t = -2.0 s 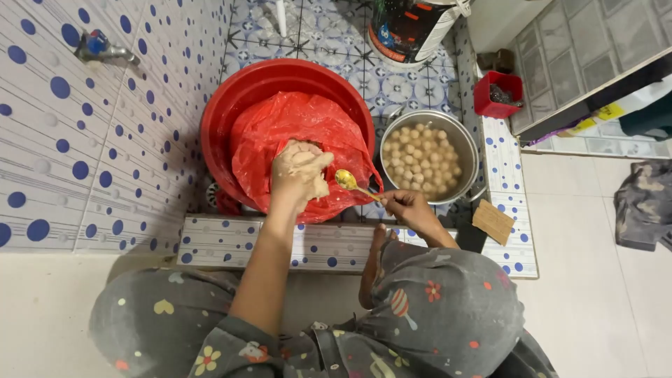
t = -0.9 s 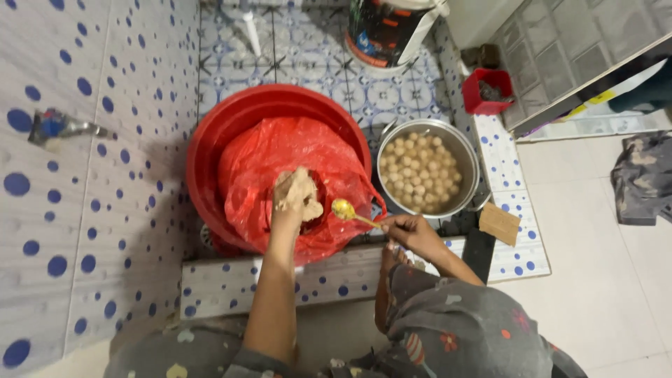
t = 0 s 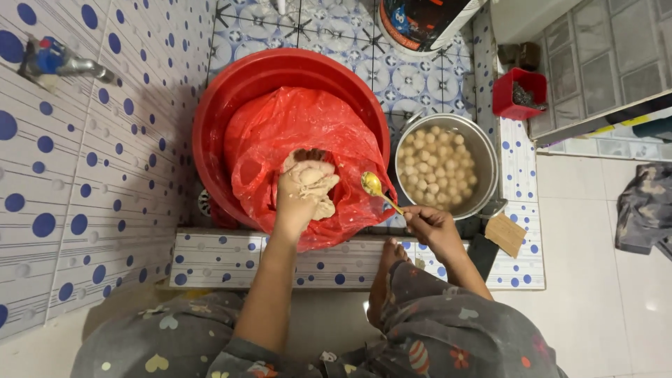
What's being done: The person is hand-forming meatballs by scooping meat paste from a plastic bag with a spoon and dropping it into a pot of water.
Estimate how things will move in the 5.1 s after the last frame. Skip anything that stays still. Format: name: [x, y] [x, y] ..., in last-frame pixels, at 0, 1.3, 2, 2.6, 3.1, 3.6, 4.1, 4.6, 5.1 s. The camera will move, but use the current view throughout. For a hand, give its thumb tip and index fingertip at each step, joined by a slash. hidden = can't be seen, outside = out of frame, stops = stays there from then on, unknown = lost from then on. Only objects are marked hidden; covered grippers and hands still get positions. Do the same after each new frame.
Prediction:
gold spoon: [382, 195] [377, 176] [342, 187] [428, 167] [469, 154] [359, 206] stops
handful of meat paste: [314, 184] [311, 195] [321, 203] [309, 196] [308, 201] [322, 193] [321, 188] [315, 187] [314, 185]
pale meatball: hidden hidden [312, 186] [418, 151] hidden hidden hidden hidden hidden
left hand: [321, 192]/[327, 169] [335, 185]/[325, 172] [336, 194]/[329, 186] [321, 191]/[320, 191] [322, 193]/[312, 194] [342, 182]/[319, 173] [338, 177]/[330, 172] [333, 176]/[321, 189] [341, 183]/[330, 171]
right hand: [408, 215]/[404, 212] [407, 201]/[402, 193] [380, 209]/[368, 200] [444, 188]/[440, 187] [475, 175]/[474, 169] [388, 223]/[380, 216] [385, 221]/[378, 220] stops

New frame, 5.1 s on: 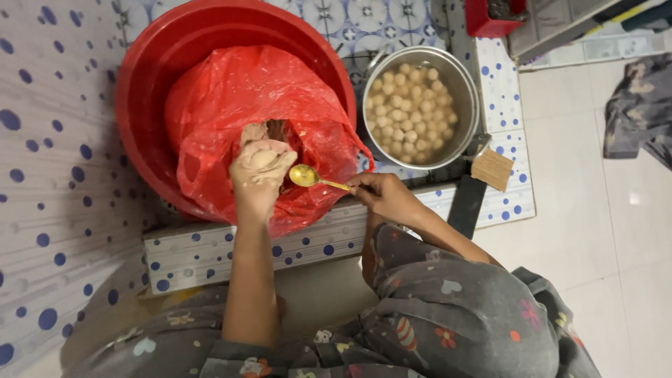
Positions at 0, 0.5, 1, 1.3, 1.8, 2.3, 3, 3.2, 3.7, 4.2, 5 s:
gold spoon: [320, 182] [319, 183] [318, 183] [319, 184] [321, 185] [318, 141] [298, 175] [318, 170] [412, 111] [331, 170] [334, 187]
handful of meat paste: [265, 163] [257, 170] [263, 173] [260, 170] [266, 172] [271, 176] [277, 181] [275, 176] [271, 169] stops
pale meatball: hidden hidden hidden hidden [262, 163] [269, 167] [278, 172] [302, 165] hidden hidden hidden
left hand: [295, 155]/[279, 144] [254, 151]/[274, 158] [276, 168]/[267, 162] [277, 163]/[271, 164] [274, 163]/[264, 168] [300, 171]/[285, 155] [291, 180]/[286, 168] [289, 178]/[287, 170] [289, 162]/[278, 169] [289, 141]/[272, 161] [254, 146]/[266, 158]
right hand: [354, 193]/[346, 189] [355, 196]/[346, 193] [354, 197]/[347, 194] [354, 197]/[346, 194] [355, 197]/[346, 194] [357, 162]/[346, 153] [340, 189]/[329, 188] [361, 180]/[352, 179] [424, 133]/[421, 127] [369, 183]/[360, 179] [368, 196]/[361, 194]

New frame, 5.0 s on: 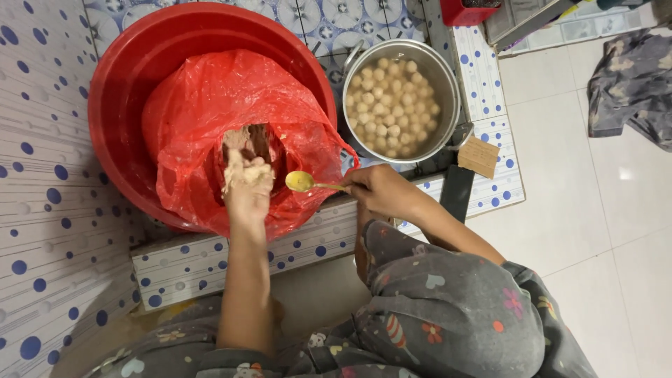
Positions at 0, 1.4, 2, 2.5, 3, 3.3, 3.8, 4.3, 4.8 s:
gold spoon: [315, 186] [310, 182] [308, 185] [308, 185] [311, 183] [321, 138] [284, 158] [292, 180] [385, 128]
handful of meat paste: [250, 175] [263, 173] [258, 175] [258, 175] [261, 178] [261, 175] [268, 184] [269, 184] [258, 176]
pale meatball: hidden [256, 167] [258, 169] [258, 168] [257, 168] [260, 170] [264, 173] [272, 175] [371, 116]
left hand: [232, 149]/[244, 161] [277, 173]/[269, 157] [277, 179]/[276, 163] [274, 171]/[269, 161] [291, 175]/[273, 166] [279, 175]/[269, 151] [290, 178]/[284, 172] [286, 184]/[284, 171] [277, 172]/[266, 174]
right hand: [349, 192]/[343, 191] [348, 192]/[341, 191] [344, 194]/[336, 192] [345, 194]/[335, 192] [345, 196]/[336, 192] [352, 163]/[344, 155] [330, 175]/[317, 169] [330, 194]/[320, 195] [403, 151]/[400, 145]

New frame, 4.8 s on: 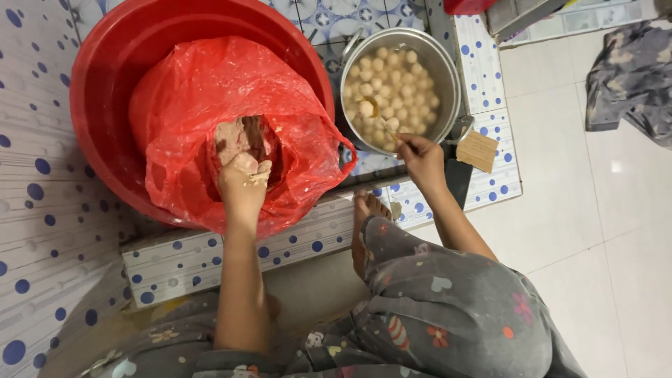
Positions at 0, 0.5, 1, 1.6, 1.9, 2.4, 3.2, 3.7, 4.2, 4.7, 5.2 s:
gold spoon: [380, 121] [383, 126] [327, 134] [286, 178] [284, 168] [292, 140] [334, 135] [336, 135] [337, 139] [341, 141] [341, 147]
handful of meat paste: [249, 170] [246, 170] [248, 166] [246, 169] [236, 164] [212, 140] hidden hidden hidden hidden [226, 158]
left hand: [269, 166]/[258, 168] [266, 163]/[253, 170] [260, 166]/[254, 165] [255, 168]/[248, 150] [258, 155]/[251, 155] [218, 111]/[227, 131] [238, 130]/[234, 117] [234, 133]/[236, 139] [222, 125]/[219, 131] [220, 135]/[224, 135] [233, 176]/[227, 165]
right hand: [398, 145]/[395, 139] [400, 147]/[396, 140] [365, 156]/[357, 147] [324, 191]/[315, 190] [325, 183]/[316, 182] [340, 161]/[326, 154] [364, 161]/[360, 151] [365, 162]/[361, 153] [366, 164]/[361, 155] [370, 167]/[365, 157] [371, 173]/[365, 164]

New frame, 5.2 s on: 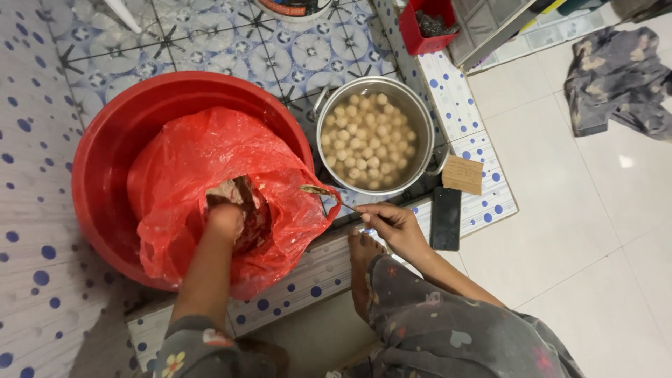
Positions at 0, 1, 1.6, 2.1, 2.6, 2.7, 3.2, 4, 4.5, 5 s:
gold spoon: [332, 197] [315, 197] stops
pale meatball: hidden hidden hidden hidden hidden hidden [219, 206] [222, 207] [208, 199] hidden
left hand: [237, 226]/[230, 216] [214, 216]/[223, 194] [227, 193]/[209, 205] [245, 189]/[238, 187] [217, 194]/[218, 203] [233, 196]/[235, 196] [246, 194]/[235, 205] [252, 203]/[237, 207] [242, 192]/[231, 196] [240, 188]/[235, 180]
right hand: [363, 218]/[356, 210] [353, 216]/[347, 209] [350, 215]/[344, 207] [345, 213]/[339, 204] [349, 214]/[343, 205] stops

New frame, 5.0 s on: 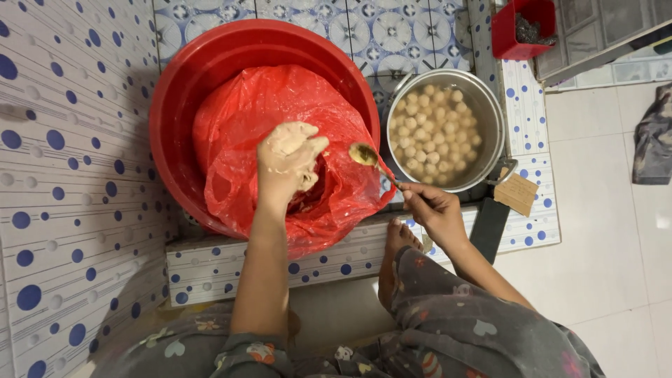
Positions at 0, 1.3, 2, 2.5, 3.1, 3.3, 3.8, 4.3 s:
gold spoon: [377, 166] [422, 139] [488, 135] [475, 128] [460, 128] [452, 131] [447, 125] [467, 120]
handful of meat paste: [293, 153] [296, 159] [295, 156] [281, 166] [285, 165] [289, 162] [298, 166] [285, 156]
left hand: [314, 140]/[309, 132] [310, 150]/[306, 157] [310, 159]/[304, 160] [294, 182]/[287, 165] [290, 167]/[291, 169] [297, 176]/[296, 172] [295, 178]/[296, 143] [264, 136]/[278, 122]
right hand: [407, 194]/[402, 185] [439, 165]/[433, 160] [493, 162]/[493, 150] [485, 156]/[481, 149] [472, 157]/[469, 150] [466, 155]/[462, 148] [462, 148]/[458, 141] [479, 153]/[476, 139]

